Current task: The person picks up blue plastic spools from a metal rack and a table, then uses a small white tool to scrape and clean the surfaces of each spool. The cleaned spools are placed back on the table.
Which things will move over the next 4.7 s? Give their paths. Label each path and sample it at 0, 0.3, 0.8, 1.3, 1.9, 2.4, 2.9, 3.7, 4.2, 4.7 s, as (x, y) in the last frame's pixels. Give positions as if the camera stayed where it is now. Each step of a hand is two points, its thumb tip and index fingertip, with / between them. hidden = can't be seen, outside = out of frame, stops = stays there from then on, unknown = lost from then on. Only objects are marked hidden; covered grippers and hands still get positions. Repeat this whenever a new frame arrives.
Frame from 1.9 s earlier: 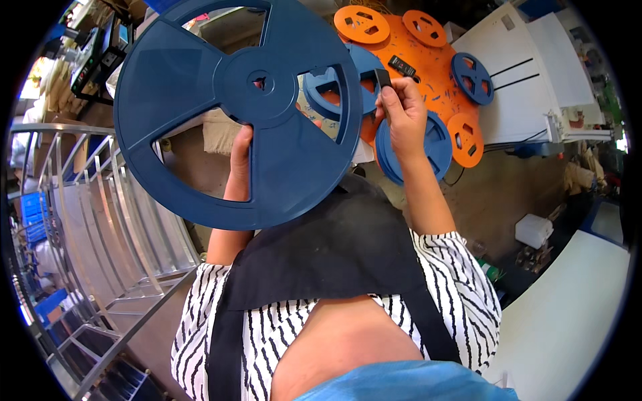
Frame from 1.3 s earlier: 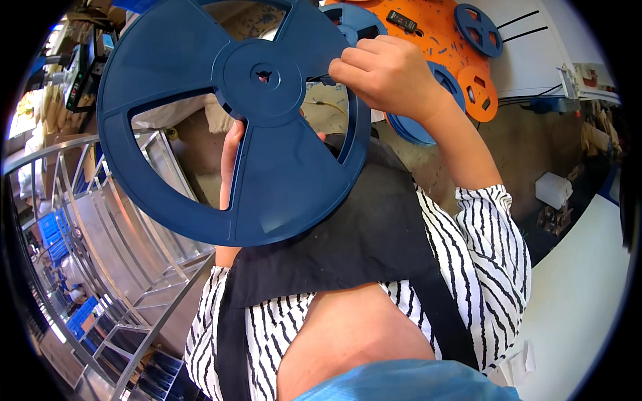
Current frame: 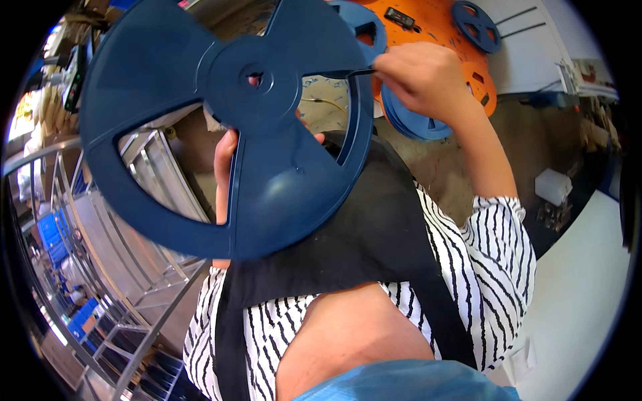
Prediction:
blue plastic spool: (249, 85) (249, 59) (319, 24) (437, 83) (438, 95) stops
blue plastic spool: (356, 35) (356, 35) (356, 35) (356, 35) (349, 32) (358, 20) (281, 48) (277, 72) (275, 74) (263, 72)
small white-handled scraper knife: (369, 71) (450, 67) (471, 95) (487, 125) (465, 162) (476, 152) (367, 61) (350, 86) (365, 92) (361, 86)
left hand: (225, 129)/(285, 98) (233, 81)/(276, 66) (304, 40)/(342, 39) (436, 96)/(423, 78) (317, 43)/(340, 24) (328, 44)/(334, 11) (265, 56)/(303, 54) (252, 93)/(281, 87) (246, 106)/(279, 97) (235, 96)/(284, 88)
right hand: (387, 73)/(382, 68) (450, 59)/(452, 56) (462, 83)/(461, 79) (476, 112)/(475, 106) (463, 150)/(463, 148) (483, 147)/(484, 147) (382, 65)/(381, 59) (375, 86)/(371, 83) (385, 93)/(385, 91) (384, 85)/(380, 80)

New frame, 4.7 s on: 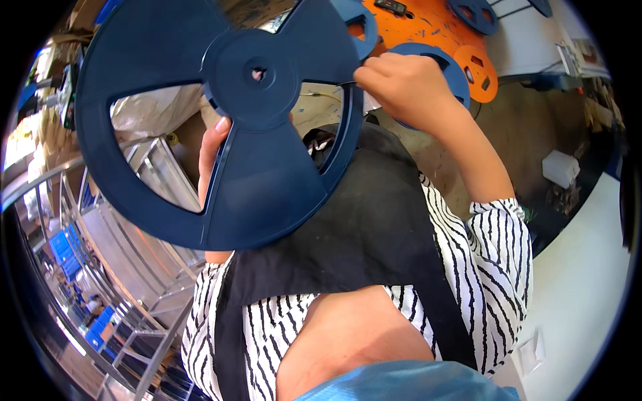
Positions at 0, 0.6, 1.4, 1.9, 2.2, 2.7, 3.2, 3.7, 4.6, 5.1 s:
blue plastic spool: (251, 80) (218, 81) (230, 65) (196, 87) (234, 103) (250, 106) (302, 64) (406, 82) (419, 98) (419, 98)
blue plastic spool: (349, 28) (349, 28) (349, 28) (349, 28) (349, 28) (349, 28) (349, 28) (349, 28) (316, 40) (322, 45)
small white-handled scraper knife: (351, 84) (308, 97) (302, 125) (276, 42) outside (252, 16) (414, 116) (452, 155) (466, 159) (445, 150)
left hand: (221, 115)/(269, 99) (265, 92)/(273, 62) (269, 93)/(281, 67) (209, 132)/(252, 84) (224, 144)/(300, 121) (230, 143)/(304, 130) (260, 117)/(333, 89) (392, 100)/(393, 67) (294, 54)/(306, 29) (318, 68)/(329, 38)
right hand: (375, 81)/(369, 77) (318, 94)/(327, 93) (311, 121)/(322, 112) (391, 34)/(382, 36) outside (256, 17)/(257, 25) outside/(329, 8) (462, 149)/(457, 145) (472, 150)/(471, 147) (456, 138)/(454, 134)

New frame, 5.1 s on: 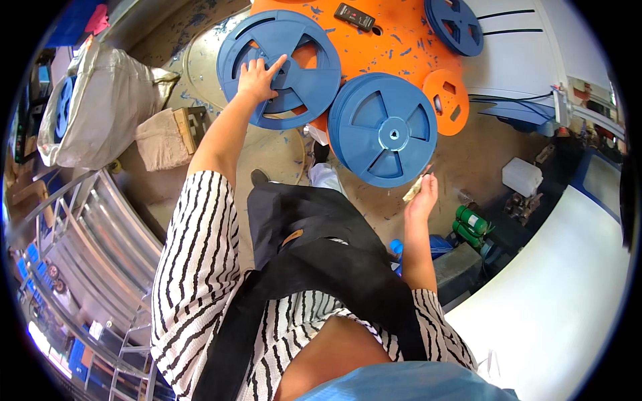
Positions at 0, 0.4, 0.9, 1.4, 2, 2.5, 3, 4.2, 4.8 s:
blue plastic spool: (281, 68) (263, 75) (237, 205) (227, 255) (193, 336) (206, 345) (193, 313) (168, 371) (159, 375)
small white-handled scraper knife: (416, 185) (391, 196) (269, 193) (278, 212) (300, 254) (329, 308) hidden (255, 258) (253, 259)
left hand: (273, 92)/(288, 55) (265, 89)/(249, 49) (245, 202)/(191, 115) (240, 238)/(169, 154) (179, 265)/(136, 293) (181, 271)/(159, 306) (186, 259)/(126, 251) (162, 346)/(203, 308) (152, 351)/(192, 320)
right hand: (428, 174)/(426, 167) (400, 181)/(398, 176) (273, 198)/(282, 198) (270, 250)/(277, 241) (307, 265)/(308, 250) (341, 332)/(348, 294) (388, 292)/(370, 267) (293, 247)/(286, 260) (298, 248)/(285, 262)

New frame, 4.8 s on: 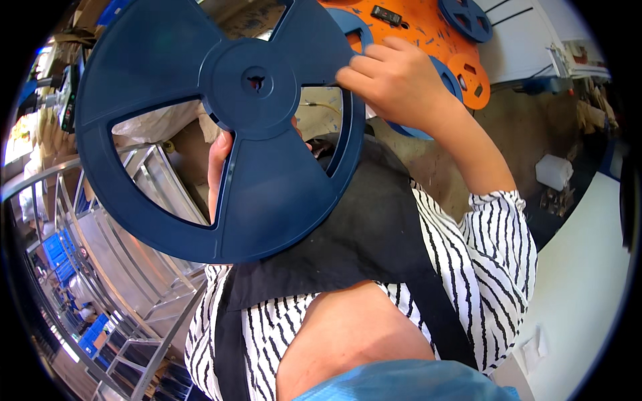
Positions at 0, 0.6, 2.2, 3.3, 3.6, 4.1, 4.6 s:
blue plastic spool: (251, 86) (231, 58) (401, 104) stops
blue plastic spool: (348, 32) (348, 32) (298, 63) (226, 98) (207, 127) (203, 137) (198, 135)
small white-handled scraper knife: (335, 85) (444, 81) (459, 167) (283, 121) (268, 170) (262, 171) (259, 151)
left hand: (226, 130)/(281, 106) (220, 79)/(260, 62) (283, 81)/(288, 52) (255, 113)/(251, 94) (239, 137)/(233, 106) (236, 149)/(231, 113) (225, 155)/(230, 119)
right hand: (365, 81)/(358, 80) (454, 66)/(448, 69) (457, 154)/(459, 156) (284, 122)/(294, 121) (272, 166)/(284, 161) (264, 175)/(276, 166) (266, 157)/(277, 152)

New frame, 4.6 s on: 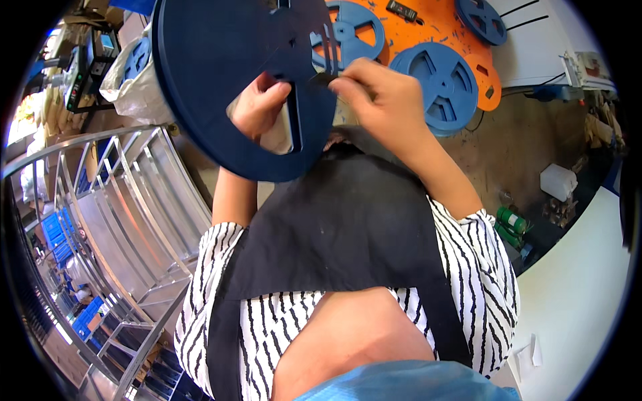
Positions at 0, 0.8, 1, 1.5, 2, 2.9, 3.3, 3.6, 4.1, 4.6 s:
blue plastic spool: (271, 50) (258, 59) (260, 63) (283, 66) (288, 66) (267, 59) (276, 68) (289, 63) (327, 42) (436, 85)
small white-handled scraper knife: (330, 80) (370, 25) (368, 24) (342, 49) (347, 48) (312, 60) (328, 94) (339, 74) (456, 84) (457, 154)
left hand: (283, 85)/(288, 58) (242, 108)/(300, 60) (247, 103)/(301, 63) (256, 116)/(321, 72) (262, 117)/(326, 66) (282, 79)/(266, 37) (292, 103)/(269, 38) (297, 98)/(278, 33) (327, 80)/(317, 31) (421, 95)/(440, 76)
right hand: (338, 86)/(346, 86) (368, 29)/(355, 31) (362, 27)/(351, 28) (347, 54)/(342, 55) (346, 53)/(343, 52) (297, 59)/(315, 74) (319, 96)/(341, 108) (324, 79)/(346, 93) (452, 64)/(448, 76) (466, 149)/(461, 147)

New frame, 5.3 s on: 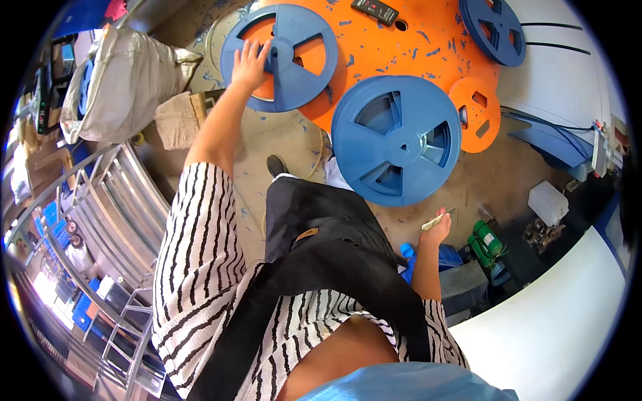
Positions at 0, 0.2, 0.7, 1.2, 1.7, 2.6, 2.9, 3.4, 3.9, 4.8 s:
blue plastic spool: (280, 54) (283, 54) (206, 110) (128, 267) (119, 284) (99, 302) (112, 328) (119, 327) (120, 342) (122, 341)
small white-handled scraper knife: (436, 220) (429, 234) (319, 205) (203, 270) (192, 284) (268, 205) (154, 263) (152, 276) (167, 279) (184, 269)
left hand: (262, 70)/(269, 40) (260, 63)/(286, 36) (216, 139)/(207, 82) (162, 257)/(148, 229) (157, 273)/(137, 246) (118, 299)/(124, 258) (124, 313)/(126, 289) (134, 313)/(139, 293) (133, 325)/(141, 306) (141, 329)/(148, 300)
right hand: (447, 213)/(444, 208) (439, 226)/(437, 222) (322, 206)/(320, 203) (202, 272)/(210, 262) (194, 288)/(202, 279) (276, 211)/(262, 212) (155, 266)/(149, 261) (154, 282)/(154, 275) (163, 281)/(163, 275) (178, 272)/(180, 265)

